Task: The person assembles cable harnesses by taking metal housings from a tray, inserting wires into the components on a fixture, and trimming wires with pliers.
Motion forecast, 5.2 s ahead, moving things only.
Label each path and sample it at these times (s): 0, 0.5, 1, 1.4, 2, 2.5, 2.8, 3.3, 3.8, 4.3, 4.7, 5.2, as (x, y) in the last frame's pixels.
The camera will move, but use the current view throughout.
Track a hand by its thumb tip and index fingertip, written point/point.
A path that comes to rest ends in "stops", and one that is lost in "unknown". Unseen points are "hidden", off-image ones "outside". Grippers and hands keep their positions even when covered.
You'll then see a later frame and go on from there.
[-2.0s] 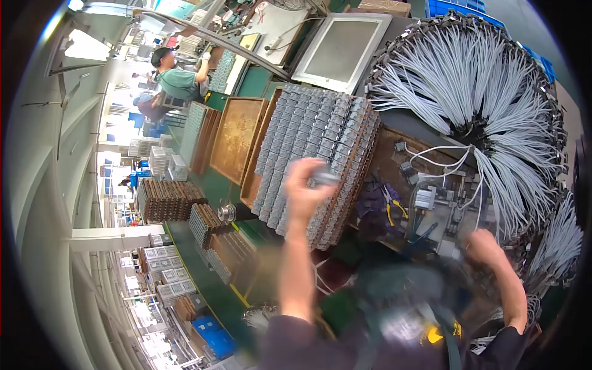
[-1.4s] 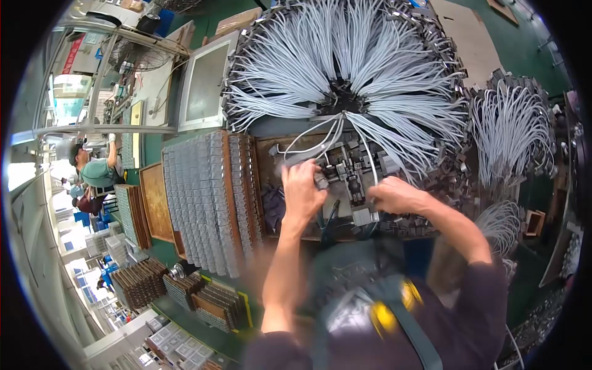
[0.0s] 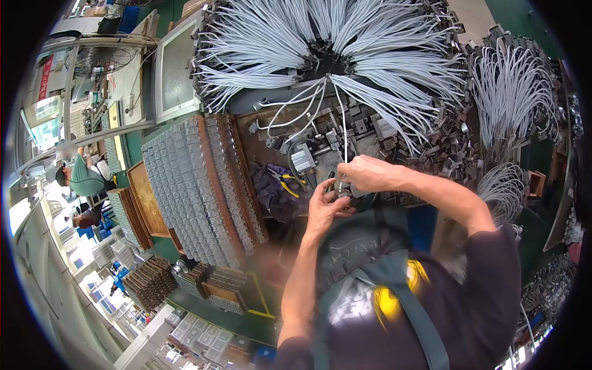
small metal housing: (342, 191) (345, 188) (348, 158) (347, 160) (348, 156) (348, 156) (348, 156) (348, 156) (348, 156) hidden hidden hidden
small metal housing: hidden hidden hidden hidden hidden hidden hidden (173, 231) (152, 224) (367, 159) (336, 182) (335, 186)
white cable with metal end: (343, 125) (350, 123) (349, 108) (343, 109) (331, 112) stops
white cable with metal end: hidden hidden hidden hidden hidden (381, 94) (359, 112) (347, 124) (357, 120) (355, 107) (338, 114) (337, 115)
left hand: (347, 198)/(335, 180) (347, 185)/(341, 181) (344, 158)/(326, 151) (333, 169)/(322, 161) (326, 171)/(317, 163) (327, 164)/(318, 156) (234, 181)/(227, 173) (171, 228)/(166, 222) (155, 220)/(147, 218) (373, 171)/(371, 147) (342, 195)/(336, 168) (342, 199)/(334, 171)
right hand: (348, 180)/(346, 175) (349, 185)/(357, 173) (347, 167)/(355, 150) (353, 163)/(354, 148) (382, 142)/(382, 131) (423, 108)/(428, 111) (392, 148)/(391, 135) (378, 192)/(376, 180) (400, 181)/(382, 164) (389, 180)/(378, 168) (353, 188)/(345, 173) (349, 187)/(341, 172)

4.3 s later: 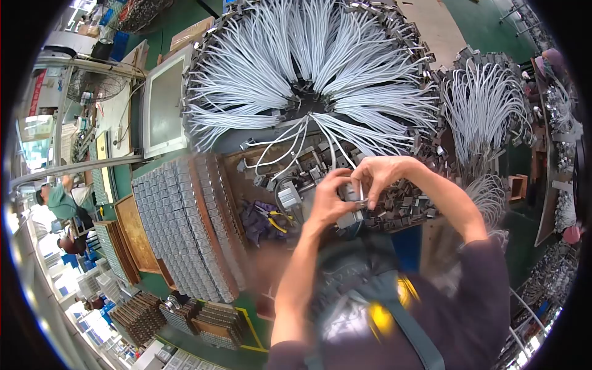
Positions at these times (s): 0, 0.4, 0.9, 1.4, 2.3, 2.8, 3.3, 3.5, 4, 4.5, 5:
small metal housing: (350, 191) (322, 215) (322, 219) (323, 219) (334, 190) stops
small metal housing: hidden hidden hidden hidden hidden hidden hidden hidden (158, 259) (145, 252) (259, 209)
white cable with metal end: (337, 146) (321, 153) (321, 154) (318, 154) (327, 142) (323, 141) (319, 149) stops
left hand: (356, 202)/(352, 181) (329, 226)/(322, 202) (329, 230)/(320, 206) (332, 226)/(317, 209) (326, 194)/(312, 188) (191, 228)/(183, 225) (160, 259)/(157, 251) (161, 256)/(157, 250) (159, 257)/(155, 255) (148, 251)/(140, 247) (268, 217)/(253, 196)
right hand: (371, 209)/(361, 200) (338, 220)/(330, 206) (335, 218)/(327, 206) (327, 203)/(329, 202) (334, 201)/(337, 180) (329, 196)/(327, 180) (393, 150)/(396, 148) (392, 150)/(396, 147) (390, 156)/(396, 160) (398, 150)/(403, 141) (392, 174)/(394, 173)

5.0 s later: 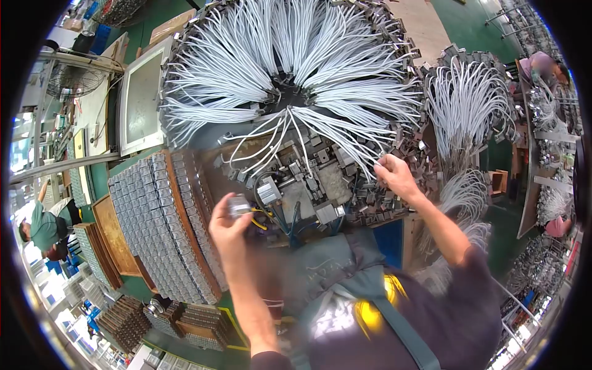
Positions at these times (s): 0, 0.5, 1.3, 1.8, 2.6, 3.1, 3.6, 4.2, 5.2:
small metal housing: (239, 206) (294, 205) (323, 188) (293, 219) (293, 240) (292, 226) (302, 218) (315, 189) (311, 182)
white cable with metal end: (340, 136) (330, 150) (323, 147) (308, 151) (293, 154) (299, 154) (308, 154) (319, 135) (314, 138)
left hand: (249, 214)/(233, 193) (304, 216)/(290, 193) (328, 202)/(324, 177) (299, 232)/(291, 207) (300, 246)/(282, 227) (299, 233)/(276, 215) (305, 223)/(297, 216) (309, 194)/(292, 189) (299, 202)/(289, 197)
right hand: (375, 168)/(376, 168) (348, 205)/(352, 201) (377, 207)/(354, 195) (307, 225)/(303, 211) (292, 211)/(293, 213) (287, 215)/(294, 210) (301, 209)/(309, 204) (319, 196)/(322, 181) (381, 153)/(382, 149)

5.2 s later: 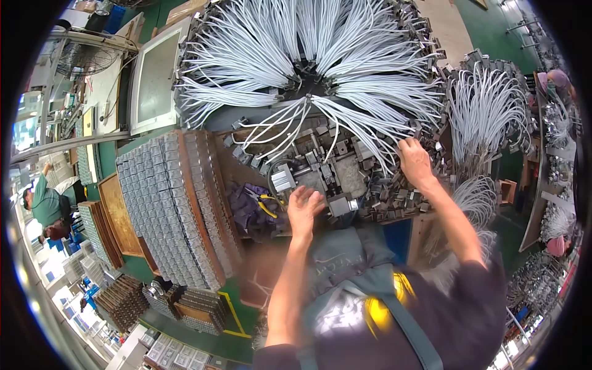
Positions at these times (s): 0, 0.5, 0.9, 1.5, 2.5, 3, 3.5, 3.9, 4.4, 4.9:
small metal housing: hidden hidden hidden (143, 236) (353, 173) (322, 211) (327, 215) (329, 217) (325, 218) (342, 202)
white cable with metal end: (363, 118) (348, 129) (329, 147) (322, 150) (341, 141) (331, 139) (331, 143) (325, 141) (326, 146) (341, 136)
left hand: (314, 193)/(304, 187) (287, 200)/(280, 188) (144, 232)/(137, 228) (142, 232)/(137, 227) (354, 183)/(354, 162) (328, 223)/(321, 198) (336, 226)/(327, 201) (338, 224)/(321, 204) (335, 224)/(319, 205) (337, 202)/(332, 197)
right hand: (400, 150)/(402, 146) (383, 167)/(380, 156) (359, 184)/(353, 172) (361, 226)/(348, 200) (391, 209)/(374, 202) (339, 216)/(333, 197) (343, 214)/(332, 200) (335, 197)/(330, 197) (328, 207)/(331, 209) (339, 192)/(340, 186)

